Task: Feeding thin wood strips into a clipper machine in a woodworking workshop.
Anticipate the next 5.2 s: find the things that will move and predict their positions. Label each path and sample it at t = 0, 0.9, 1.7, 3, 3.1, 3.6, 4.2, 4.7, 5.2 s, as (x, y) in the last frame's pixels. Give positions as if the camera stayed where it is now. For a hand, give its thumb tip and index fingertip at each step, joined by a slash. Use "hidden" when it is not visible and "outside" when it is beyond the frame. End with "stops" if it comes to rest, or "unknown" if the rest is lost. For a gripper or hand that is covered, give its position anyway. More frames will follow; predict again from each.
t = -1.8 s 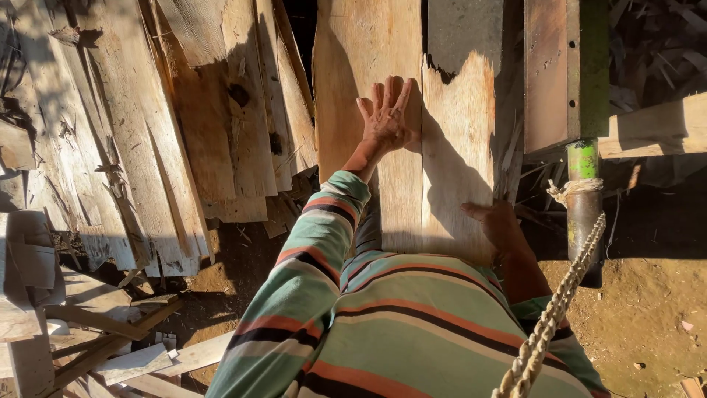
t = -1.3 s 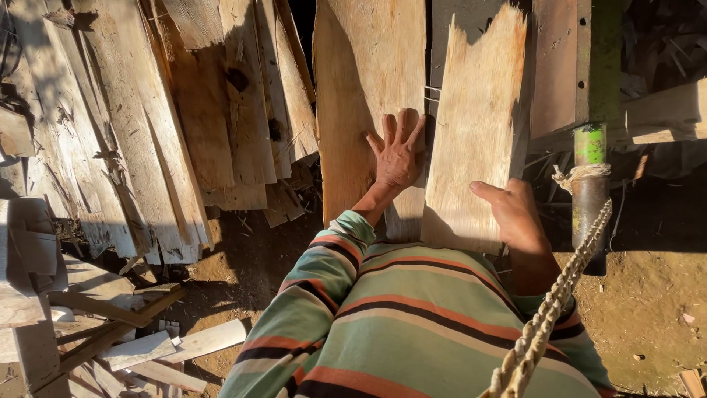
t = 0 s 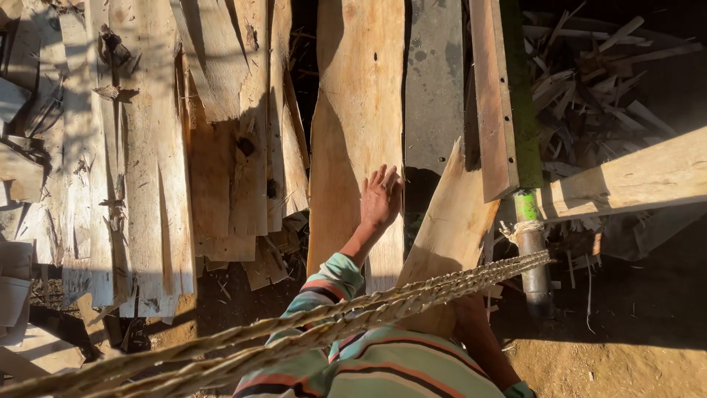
long wood veneer sheet: (359, 122) (339, 117) (391, 115) (418, 62) (418, 66) (423, 60) (416, 68) (424, 82) (398, 104)
short wood veneer piece: (447, 238) (142, 97) (185, 127) stops
green clipper blade lever with handle: (506, 94) (506, 94) (506, 94) (464, 59) (456, 60) (449, 50) (471, 74) (481, 90) (504, 85)
left hand: (400, 180)/(394, 167) (135, 152)/(81, 140) (352, 241)/(343, 245) (392, 175)/(383, 152) (392, 177)/(382, 154) (394, 172)/(384, 150) (391, 151)/(381, 134) (397, 154)/(387, 137) (371, 189)/(363, 172)
right hand: (445, 287)/(443, 284) (388, 254)/(410, 238) (431, 258)/(426, 255) (500, 262)/(508, 227) (493, 259)/(505, 227) (475, 249)/(489, 234) (502, 253)/(510, 239) (478, 259)/(485, 256) (497, 260)/(513, 256)

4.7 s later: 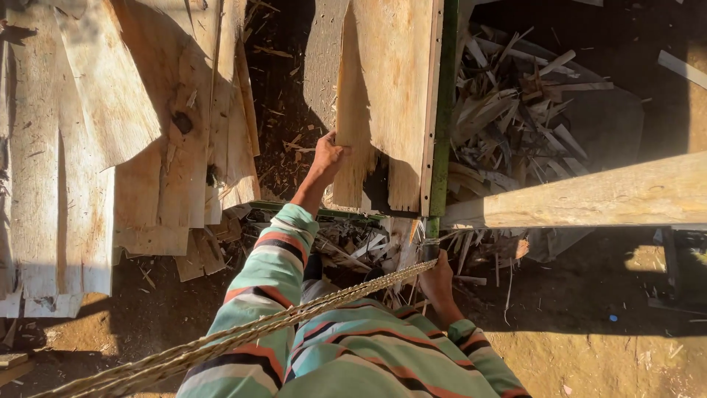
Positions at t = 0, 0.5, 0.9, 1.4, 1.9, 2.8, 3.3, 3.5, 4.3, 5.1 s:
long wood veneer sheet: (384, 77) (356, 97) (353, 121) (348, 96) (338, 69) (369, 81) (370, 91) (371, 98) (371, 97) (377, 81)
green clipper blade lever with handle: (441, 105) (465, 116) (473, 112) (473, 112) (473, 112) (509, 64) hidden hidden hidden (226, 66)
left hand: (352, 150)/(342, 131) (322, 186)/(315, 166) (316, 205)/(288, 180) (397, 212)/(367, 171) (371, 179)/(370, 168) (335, 203)/(318, 172) (334, 213)/(323, 177) stops
right hand: (422, 262)/(429, 258) (440, 267)/(454, 263) (453, 266)/(437, 252) (414, 254)/(413, 257) (419, 291)/(428, 291) (484, 250)/(462, 239) (455, 272)/(455, 250) (447, 275)/(449, 250) (431, 276)/(443, 258) (421, 272)/(434, 258)

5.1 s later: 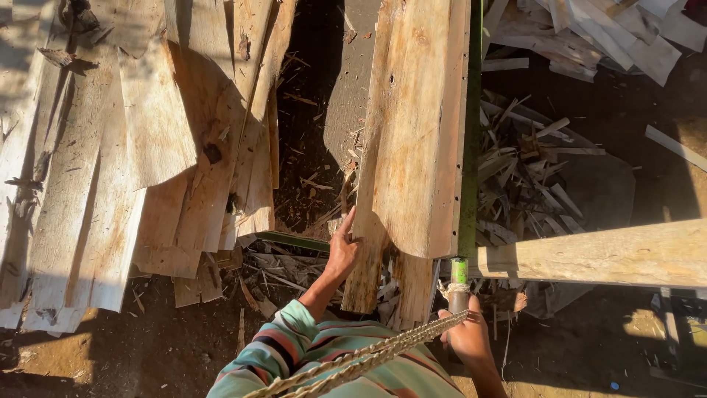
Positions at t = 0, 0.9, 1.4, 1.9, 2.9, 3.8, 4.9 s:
long wood veneer sheet: (411, 127) (407, 120) (400, 112) (402, 111) (239, 36) (225, 140) (219, 134)
green clipper blade lever with handle: (462, 127) (499, 127) (472, 130) (532, 143) (581, 201) (546, 183) (521, 180)
left hand: (360, 241)/(354, 206) (363, 199)/(359, 167) (362, 196)/(350, 164) (364, 176)/(360, 167) (356, 160)/(349, 154) (345, 182)/(346, 183) (343, 186)/(338, 198)
right hand: (442, 312)/(453, 300) (467, 313)/(479, 298) (434, 310)/(439, 293) (465, 312)/(469, 301) (471, 318)/(473, 309) (469, 316)/(484, 302) (449, 319)/(460, 320)

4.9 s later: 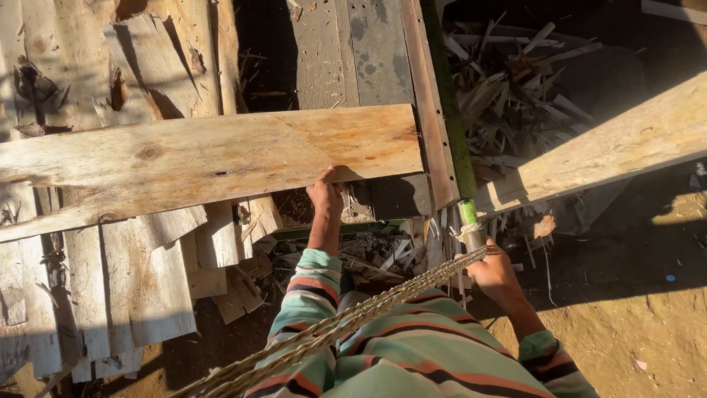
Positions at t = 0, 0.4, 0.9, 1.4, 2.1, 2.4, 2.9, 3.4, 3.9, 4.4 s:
long wood veneer sheet: (199, 160) (228, 137) (334, 120) (347, 131) (227, 167) (226, 168) (182, 167) (190, 162) (216, 157) (213, 158)
green clipper blade lever with handle: (439, 105) (437, 74) (438, 64) (444, 69) (437, 75) (441, 75) (441, 76) (443, 102) (478, 105) (440, 113)
left hand: (329, 169)/(328, 181) (340, 197)/(332, 188) (313, 187)/(311, 184) (308, 196)/(304, 177) (286, 197)/(298, 196) (280, 161)/(284, 160) (242, 171)/(235, 168) (207, 189)/(200, 187) (210, 189)/(200, 185) (215, 189)/(215, 187)
right hand: (460, 258)/(472, 256) (477, 249)/(483, 248) (487, 242)/(484, 241) (498, 242)/(491, 235) (475, 241)/(479, 234) (477, 244)/(485, 236) (486, 251)/(484, 239) (473, 260)/(484, 245) (521, 262)/(534, 242) (458, 268)/(468, 263)

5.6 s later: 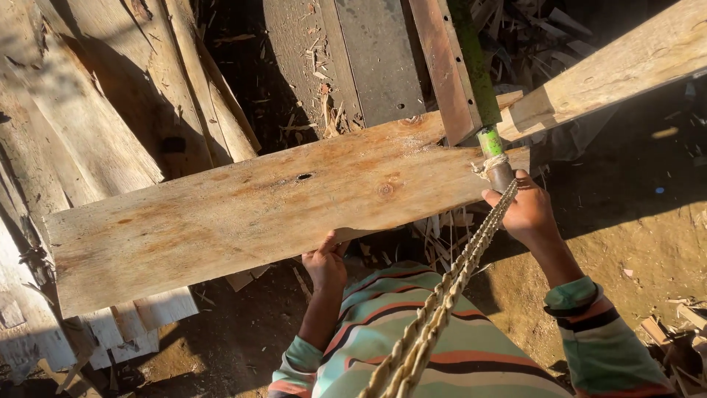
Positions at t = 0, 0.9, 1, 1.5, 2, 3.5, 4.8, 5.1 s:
long wood veneer sheet: (282, 210) (273, 208) (276, 207) (248, 273) (214, 256) outside stops
short wood veneer piece: (110, 138) (110, 138) (110, 138) (110, 138) (110, 138) (110, 138) (110, 138) outside
green clipper blade lever with handle: (453, 66) (455, 54) (461, 57) outside stops
left hand: (330, 231)/(329, 230) (335, 227)/(327, 224) (328, 231)/(319, 227) (280, 287)/(264, 270) (219, 276)/(206, 262) (342, 180)/(342, 155) (224, 211)/(239, 200) (165, 196)/(182, 185)
right hand: (485, 191)/(505, 185) (465, 185)/(475, 169) (475, 178)/(485, 166) (492, 209)/(505, 206) (444, 242)/(445, 238) (218, 195)/(212, 191) (147, 133)/(172, 118) (150, 126)/(159, 124)

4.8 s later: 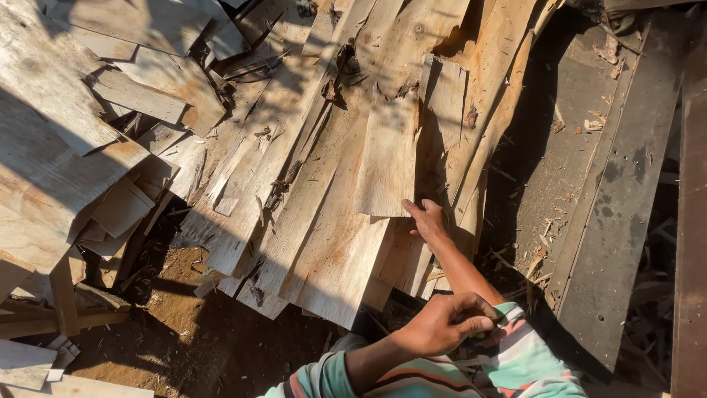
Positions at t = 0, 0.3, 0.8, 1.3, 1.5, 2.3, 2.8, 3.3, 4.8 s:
short wood veneer piece: (389, 157) (402, 160) (580, 279) (560, 290) (535, 269) (544, 267) (533, 265) (608, 283) (602, 292)
green clipper blade lever with handle: (693, 199) (693, 199) (693, 199) outside outside outside outside outside outside
left hand: (489, 322)/(494, 321) (404, 252)/(406, 251) (485, 289)/(491, 288) (491, 258)/(480, 262) (489, 230)/(476, 228) (487, 226)/(485, 228) (480, 231)/(474, 234) (552, 317)/(547, 312) (537, 327)/(529, 316)
right hand: (405, 200)/(418, 202) (416, 201)/(417, 202) (518, 325)/(517, 301) outside outside outside outside outside outside

